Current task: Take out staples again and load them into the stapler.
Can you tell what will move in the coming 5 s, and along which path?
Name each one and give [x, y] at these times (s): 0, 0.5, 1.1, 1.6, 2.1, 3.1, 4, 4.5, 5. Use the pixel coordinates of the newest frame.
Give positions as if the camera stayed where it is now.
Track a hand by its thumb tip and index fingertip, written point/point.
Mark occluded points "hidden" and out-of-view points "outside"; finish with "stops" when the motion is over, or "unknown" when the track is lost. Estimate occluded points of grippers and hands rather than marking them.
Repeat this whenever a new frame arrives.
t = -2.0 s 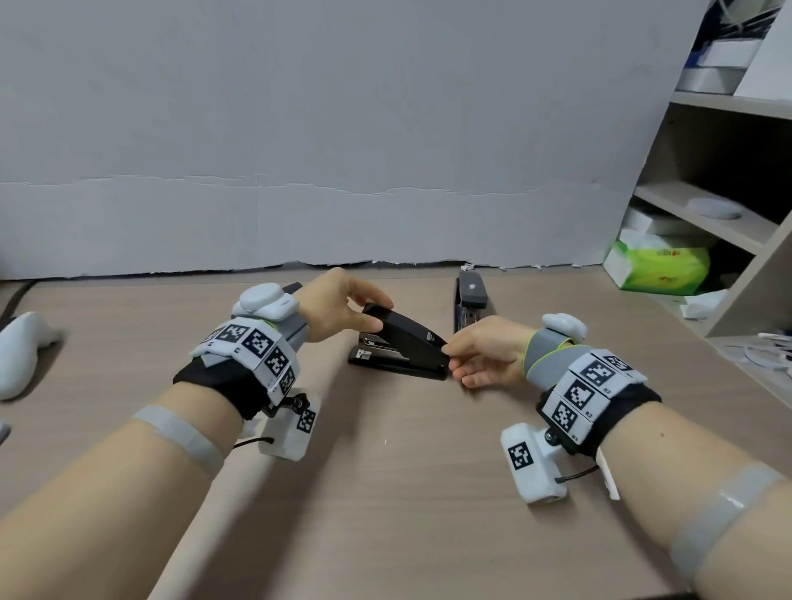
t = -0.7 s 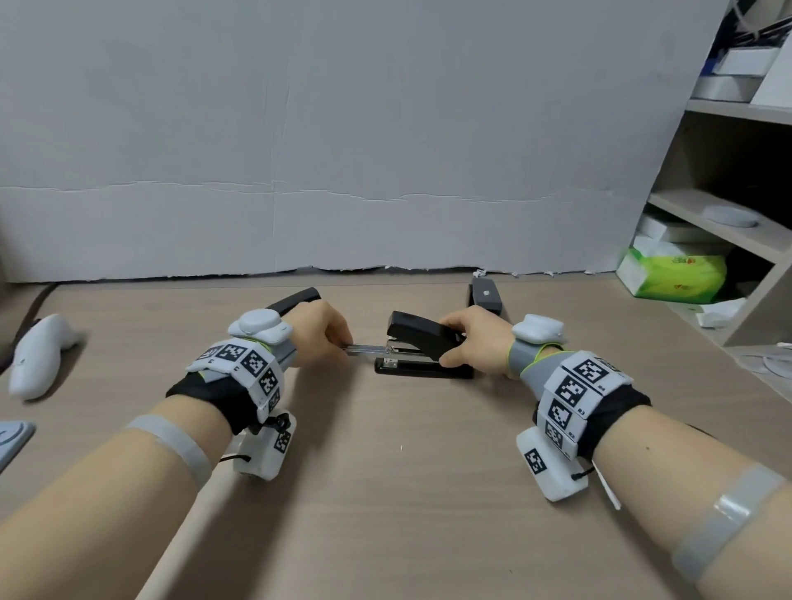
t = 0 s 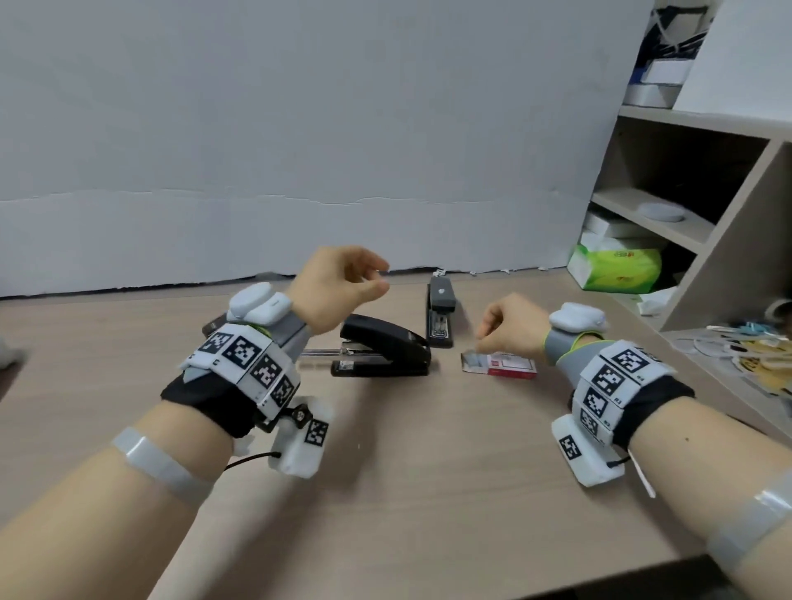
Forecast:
strip of staples: hidden hidden hidden [482, 303] [406, 301] [329, 351] [331, 351] [326, 353] hidden
left hand: [385, 282]/[386, 270] [476, 347]/[485, 340] [484, 367]/[490, 357] [481, 304]/[475, 301] [407, 304]/[398, 298] [322, 348]/[330, 344] [323, 346]/[328, 347] [302, 352]/[307, 355] [314, 350]/[313, 358]
right hand: [478, 351]/[481, 343] [501, 378]/[493, 355] [515, 384]/[505, 361] [482, 315]/[484, 311] [402, 309]/[403, 301] [375, 359]/[374, 345] stops

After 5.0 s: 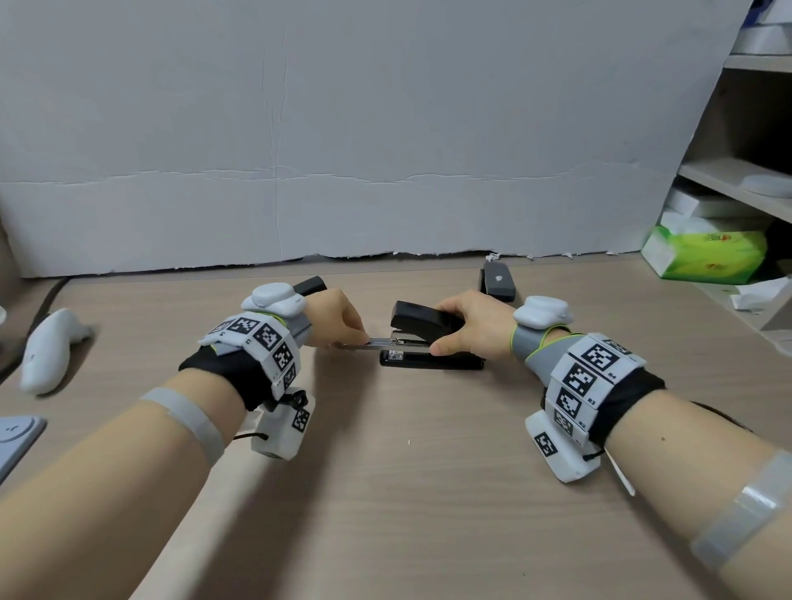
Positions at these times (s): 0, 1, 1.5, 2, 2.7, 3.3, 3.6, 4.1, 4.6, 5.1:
large black stapler: [431, 336] [443, 323] stops
strip of staples: hidden hidden hidden hidden hidden hidden [552, 359] [554, 331] [525, 302] [431, 291]
left hand: [363, 337]/[362, 346] [454, 237]/[471, 233] [562, 351]/[569, 353] [552, 354]/[562, 366] [546, 344]/[552, 345] [530, 352]/[547, 361] [524, 341]/[542, 353] [544, 317]/[554, 322] [524, 303]/[522, 299] [428, 298]/[432, 288]
right hand: [427, 351]/[428, 335] [497, 336]/[503, 325] [594, 382]/[579, 351] [598, 382]/[582, 351] [594, 381]/[583, 351] [596, 383]/[583, 353] [595, 383]/[583, 354] [580, 358]/[578, 325] [528, 303]/[533, 301] [437, 298]/[444, 296]

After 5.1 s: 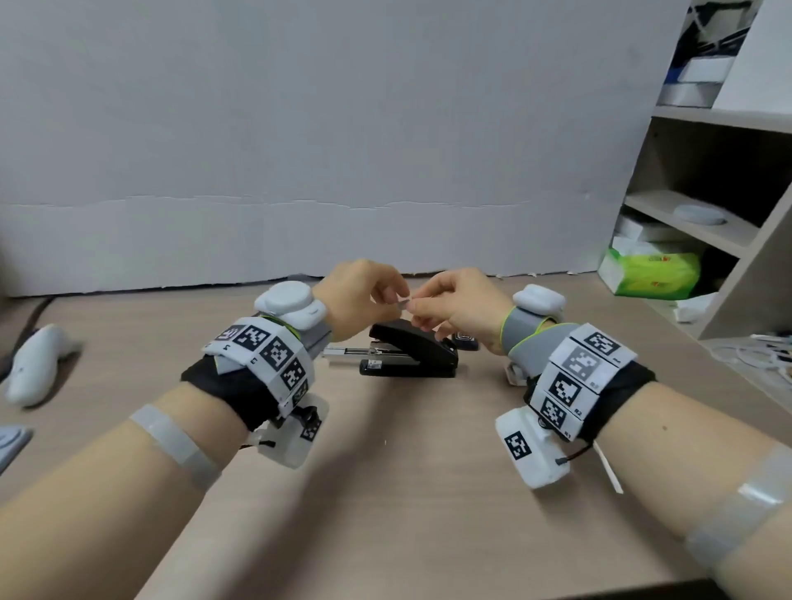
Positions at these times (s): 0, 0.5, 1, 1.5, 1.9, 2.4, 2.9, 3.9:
strip of staples: [403, 303] [358, 331] [365, 343] [364, 350] hidden hidden hidden hidden
left hand: [401, 309]/[404, 301] [353, 339]/[355, 334] [356, 347]/[363, 342] [358, 352]/[362, 348] [357, 356]/[362, 348] [364, 345]/[362, 351] [368, 350]/[361, 355] [368, 368]/[362, 377]
right hand: [408, 309]/[415, 308] [416, 356]/[411, 342] [415, 357]/[409, 340] [417, 357]/[410, 341] [416, 357]/[409, 341] [415, 356]/[408, 342] [419, 359]/[408, 343] [432, 364]/[416, 346]

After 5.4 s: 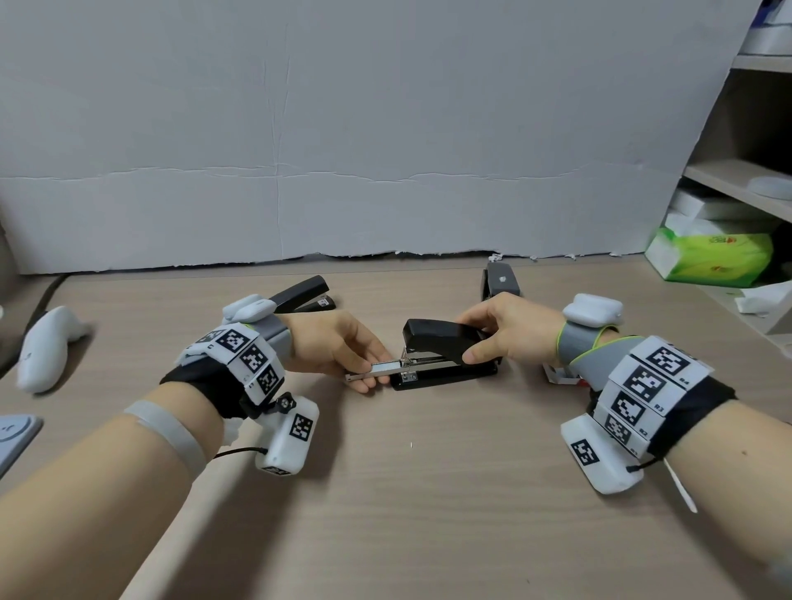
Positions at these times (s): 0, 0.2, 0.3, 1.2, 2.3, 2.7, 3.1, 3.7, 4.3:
large black stapler: [443, 354] [444, 353] [445, 353] [444, 339] [450, 338] [452, 339] [455, 341] [457, 341] [459, 348]
left hand: [366, 375]/[389, 376] [366, 366]/[382, 369] [358, 369]/[365, 369] [374, 368]/[390, 348] [393, 360]/[409, 346] [375, 344]/[387, 337] [402, 366]/[427, 349] [389, 347]/[393, 347] [431, 374]/[417, 351]
right hand: [464, 359]/[447, 340] [466, 359]/[446, 339] [466, 359]/[448, 339] [456, 352]/[450, 334] [462, 351]/[454, 338] [465, 352]/[456, 338] [466, 353]/[457, 339] [472, 355]/[466, 341] [439, 344]/[444, 334]

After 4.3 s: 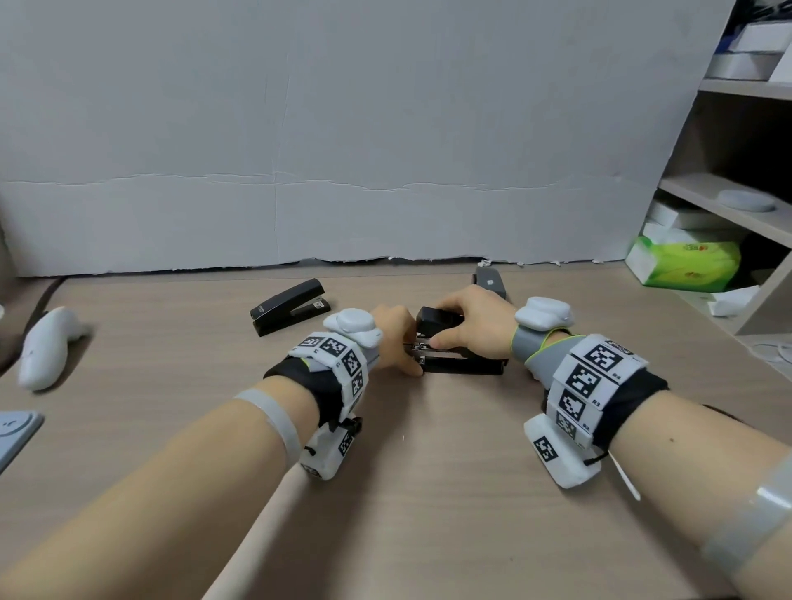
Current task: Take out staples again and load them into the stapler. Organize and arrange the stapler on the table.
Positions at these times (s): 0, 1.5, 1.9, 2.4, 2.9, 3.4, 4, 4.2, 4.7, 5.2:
large black stapler: [448, 346] [446, 341] [449, 342] [449, 341] [450, 340] [452, 340] [445, 345] [443, 345] [442, 345] [418, 340]
left hand: [421, 371]/[408, 350] [346, 351]/[350, 356] [393, 356]/[410, 347] [387, 365]/[400, 353] [402, 374]/[422, 353] [411, 368]/[435, 349] [409, 373]/[412, 346] [412, 368]/[417, 346] [432, 372]/[434, 335] [413, 333]/[406, 325]
right hand: [429, 342]/[434, 333] [448, 359]/[449, 344] [444, 354]/[449, 344] [443, 353]/[454, 346] [441, 352]/[454, 347] [442, 352]/[452, 345] [438, 344]/[436, 321] [435, 346]/[431, 335] [434, 350]/[432, 337] [451, 289]/[445, 272]

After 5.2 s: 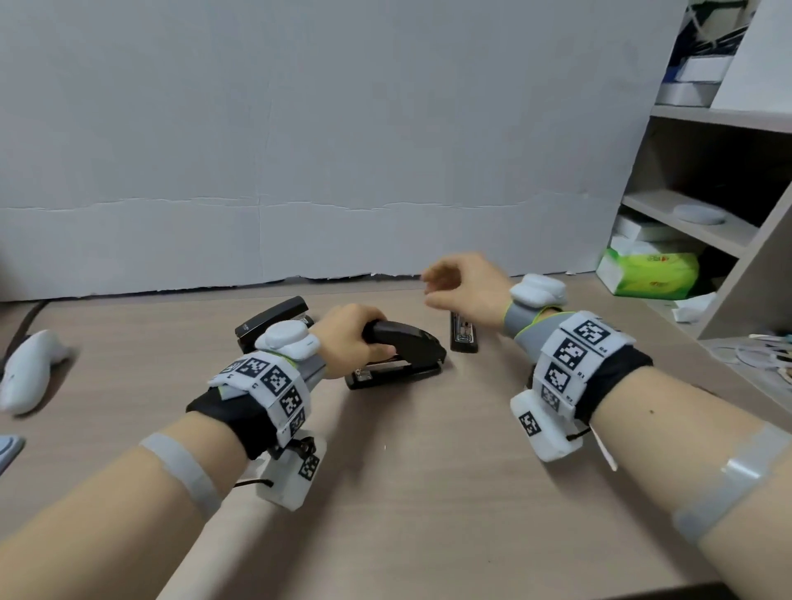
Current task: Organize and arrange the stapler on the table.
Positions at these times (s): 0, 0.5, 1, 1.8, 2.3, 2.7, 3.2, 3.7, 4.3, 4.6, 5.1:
large black stapler: [398, 353] [417, 300] stops
slim black stapler: [272, 320] [272, 320] [272, 320] [330, 323] [443, 369] [440, 378] [439, 370] [442, 367] [472, 368] stops
left hand: [393, 346]/[386, 339] [416, 291]/[405, 293] [410, 292]/[376, 264] [333, 325]/[342, 305] [434, 369]/[455, 348] [419, 342]/[437, 330] [444, 415]/[437, 382] [413, 387]/[411, 378] [408, 384]/[410, 374] [414, 387]/[408, 370] [413, 386]/[406, 362]
right hand: [428, 303]/[422, 287] [466, 300]/[473, 308] [468, 277]/[468, 275] [367, 337]/[369, 319] [449, 382]/[455, 372] [442, 365]/[451, 367] [460, 375]/[432, 345] [432, 372]/[446, 349] [522, 333]/[530, 305] [513, 335]/[525, 324] [532, 336]/[530, 335]

